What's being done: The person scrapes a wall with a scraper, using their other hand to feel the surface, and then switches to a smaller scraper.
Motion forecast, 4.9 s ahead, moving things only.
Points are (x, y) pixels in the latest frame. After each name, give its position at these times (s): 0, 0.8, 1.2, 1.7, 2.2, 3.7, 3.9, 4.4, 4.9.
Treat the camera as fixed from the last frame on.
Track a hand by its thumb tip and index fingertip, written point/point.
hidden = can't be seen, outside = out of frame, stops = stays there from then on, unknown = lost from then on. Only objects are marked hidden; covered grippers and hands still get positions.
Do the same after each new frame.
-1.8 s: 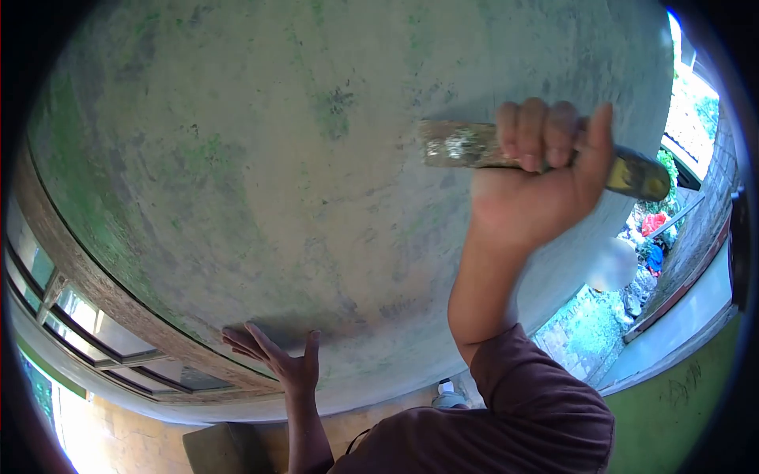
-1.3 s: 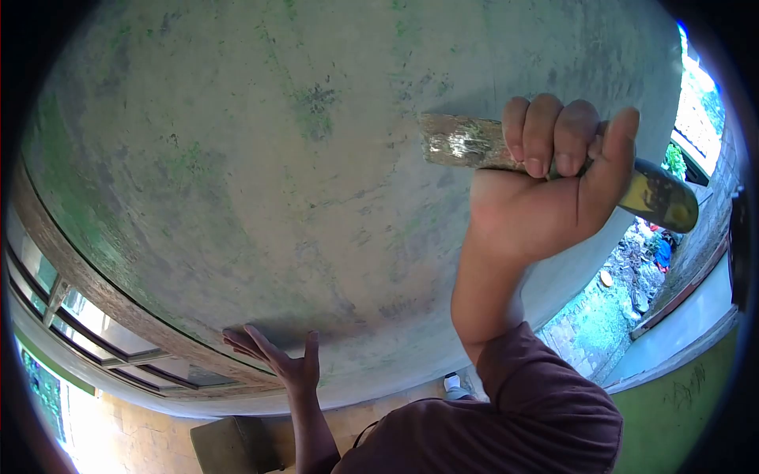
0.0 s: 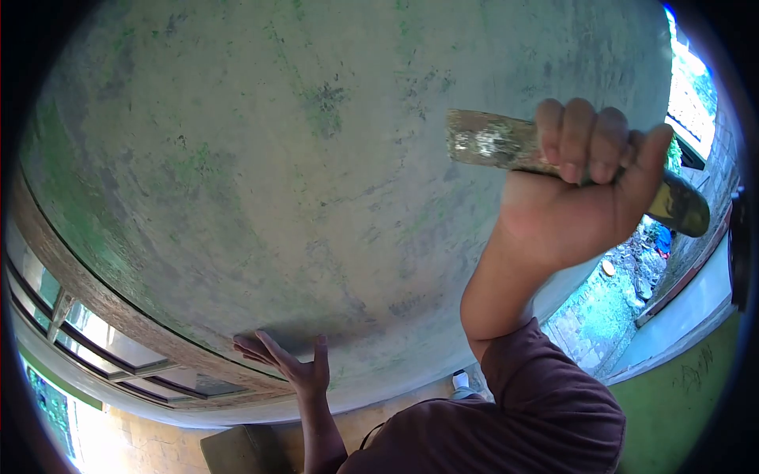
metal scraper with yellow and dark handle: (579, 161) (581, 157) (554, 148) (594, 170) (586, 153) (616, 130) (603, 95) (605, 95) (612, 102)
right hand: (642, 122)/(606, 162) (649, 131)/(609, 164) (638, 123)/(599, 162) (670, 159)/(627, 190) (657, 128)/(619, 165) (691, 125)/(651, 151) (674, 85)/(643, 110) (666, 75)/(639, 101) (669, 81)/(641, 107)

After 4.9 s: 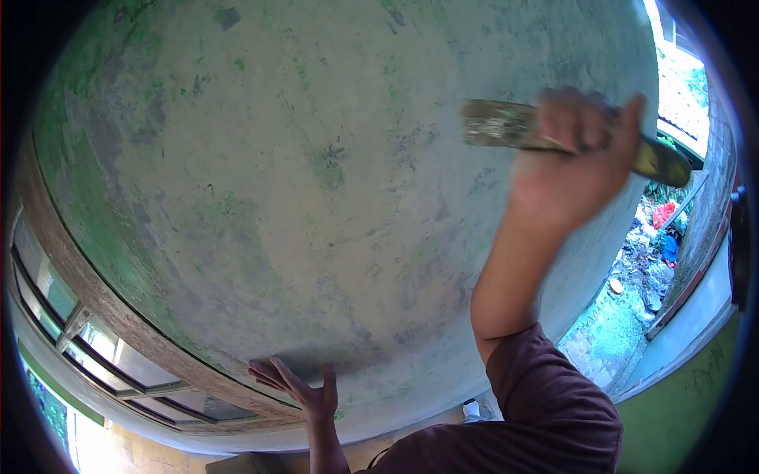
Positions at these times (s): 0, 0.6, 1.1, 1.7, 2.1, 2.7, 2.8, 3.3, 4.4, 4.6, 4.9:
metal scraper with yellow and dark handle: (576, 135) (551, 126) (572, 131) (563, 122) (590, 138) (492, 318) (426, 376) (381, 379) (400, 27) (393, 20) (433, 24)
left hand: (329, 364)/(270, 357) (328, 364)/(270, 357) (327, 365)/(270, 357) (328, 366)/(269, 357) (329, 366)/(270, 356) (350, 397)/(305, 381) (403, 402)/(366, 377) (421, 379)/(407, 371) outside/(400, 48) outside/(400, 41) outside/(433, 44)
right hand: (632, 101)/(604, 135) (626, 97)/(590, 122) (634, 103)/(596, 129) (643, 100)/(602, 128) (644, 104)/(605, 129) (466, 352)/(454, 336) (416, 405)/(409, 382) (542, 298)/(537, 284) (547, 258)/(548, 249) stops

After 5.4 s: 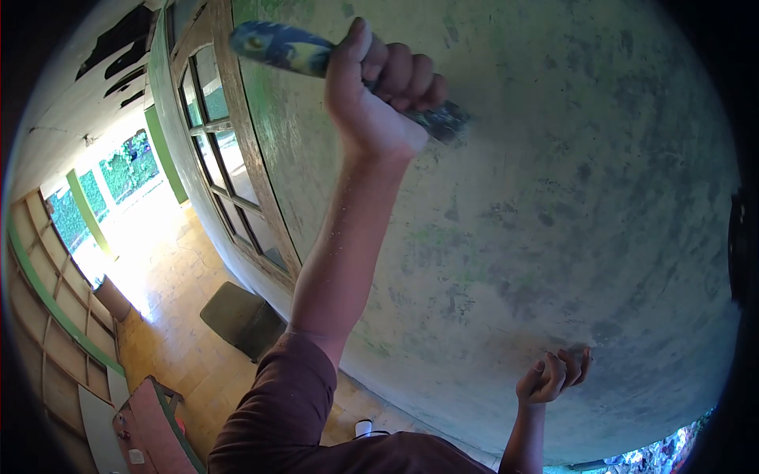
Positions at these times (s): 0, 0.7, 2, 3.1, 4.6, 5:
metal scraper with yellow and dark handle: (349, 71) (334, 69) (324, 62) (348, 66) (321, 79) (339, 77)
left hand: (343, 20)/(356, 76) (358, 14)/(368, 75) (328, 9)/(345, 72) (348, 13)/(364, 81) (311, 28)/(338, 84) (327, 24)/(345, 82)

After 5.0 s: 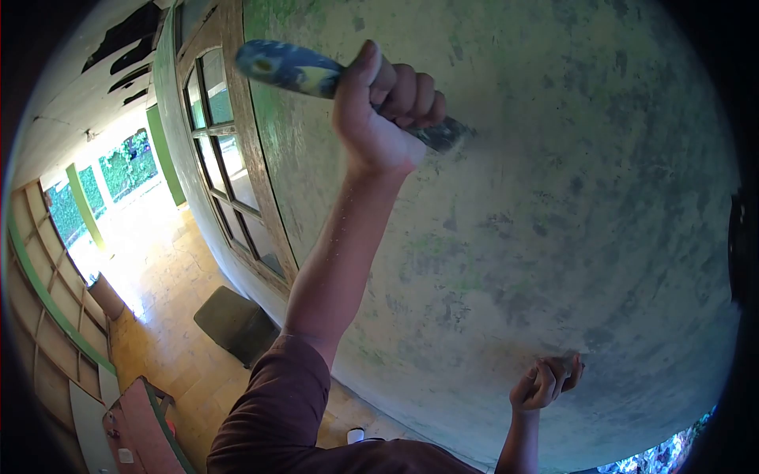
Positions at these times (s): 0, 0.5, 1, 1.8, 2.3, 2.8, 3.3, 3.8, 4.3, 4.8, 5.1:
metal scraper with yellow and dark handle: (352, 90) (351, 92) (463, 394) (409, 15) (424, 44) (408, 64) (408, 65) (411, 73) (408, 66) (440, 58) (429, 65)
left hand: (344, 39)/(357, 95) (359, 54)/(366, 110) (455, 411)/(463, 398) (326, 257)/(304, 236) (328, 256)/(318, 235) stops
right hand: (536, 368)/(540, 363) (536, 368)/(539, 363) (435, 412)/(439, 377) outside outside/(416, 6) (377, 1)/(400, 33) (373, 4)/(400, 36) (367, 8)/(403, 41) (365, 4)/(402, 39) outside/(427, 28) outside/(420, 35)

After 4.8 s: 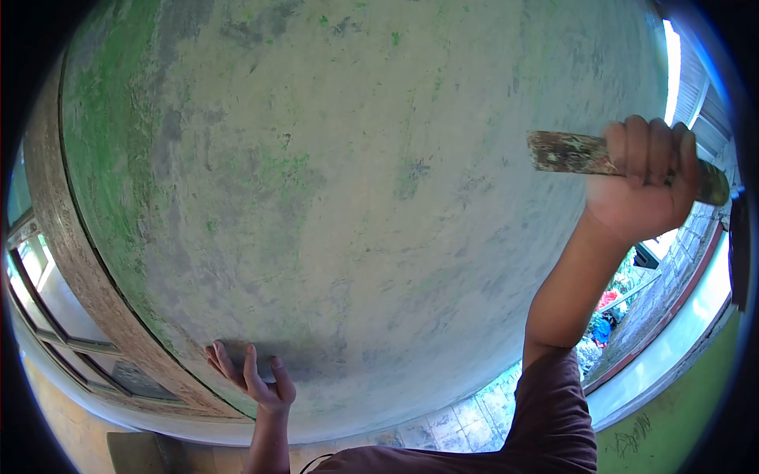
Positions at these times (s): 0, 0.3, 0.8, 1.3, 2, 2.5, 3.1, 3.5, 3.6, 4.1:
metal scraper with yellow and dark handle: (629, 161) (616, 156) (616, 166) (611, 147) (592, 135) (604, 138) (605, 143) (623, 157) (603, 142) (632, 159)
right hand: (677, 139)/(663, 173) (669, 139)/(655, 167) (662, 143)/(646, 175) (666, 123)/(652, 163) (647, 105)/(638, 150) (659, 118)/(648, 158) (654, 118)/(641, 159) (676, 136)/(659, 176) (654, 119)/(641, 164) (667, 135)/(653, 166)

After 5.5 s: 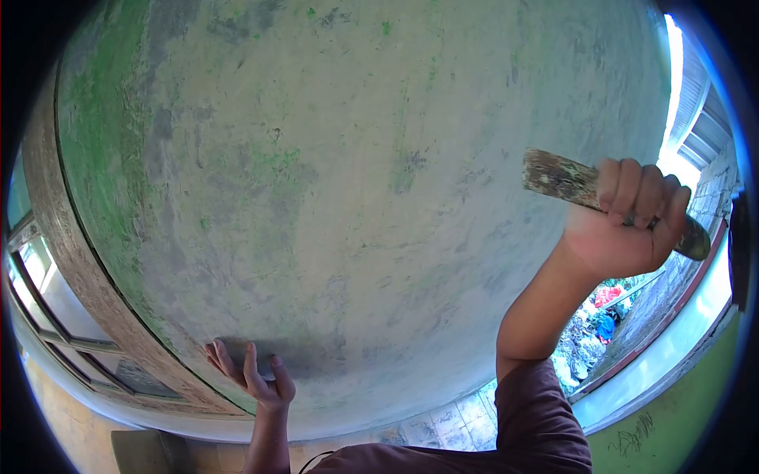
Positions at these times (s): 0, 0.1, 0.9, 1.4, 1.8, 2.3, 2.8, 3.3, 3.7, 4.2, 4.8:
metal scraper with yellow and dark handle: (618, 197) (581, 179) (564, 261) (557, 260) (563, 266) (572, 269) (559, 262) (562, 261) (575, 269) (560, 257) (562, 259)
right hand: (664, 179)/(643, 207) (644, 170)/(622, 200) (622, 268)/(599, 276) (617, 264)/(595, 275) (609, 259)/(589, 271) (622, 267)/(599, 279) (620, 268)/(593, 285) (615, 256)/(594, 271) (627, 267)/(602, 284) (608, 248)/(587, 264) (610, 248)/(589, 267)

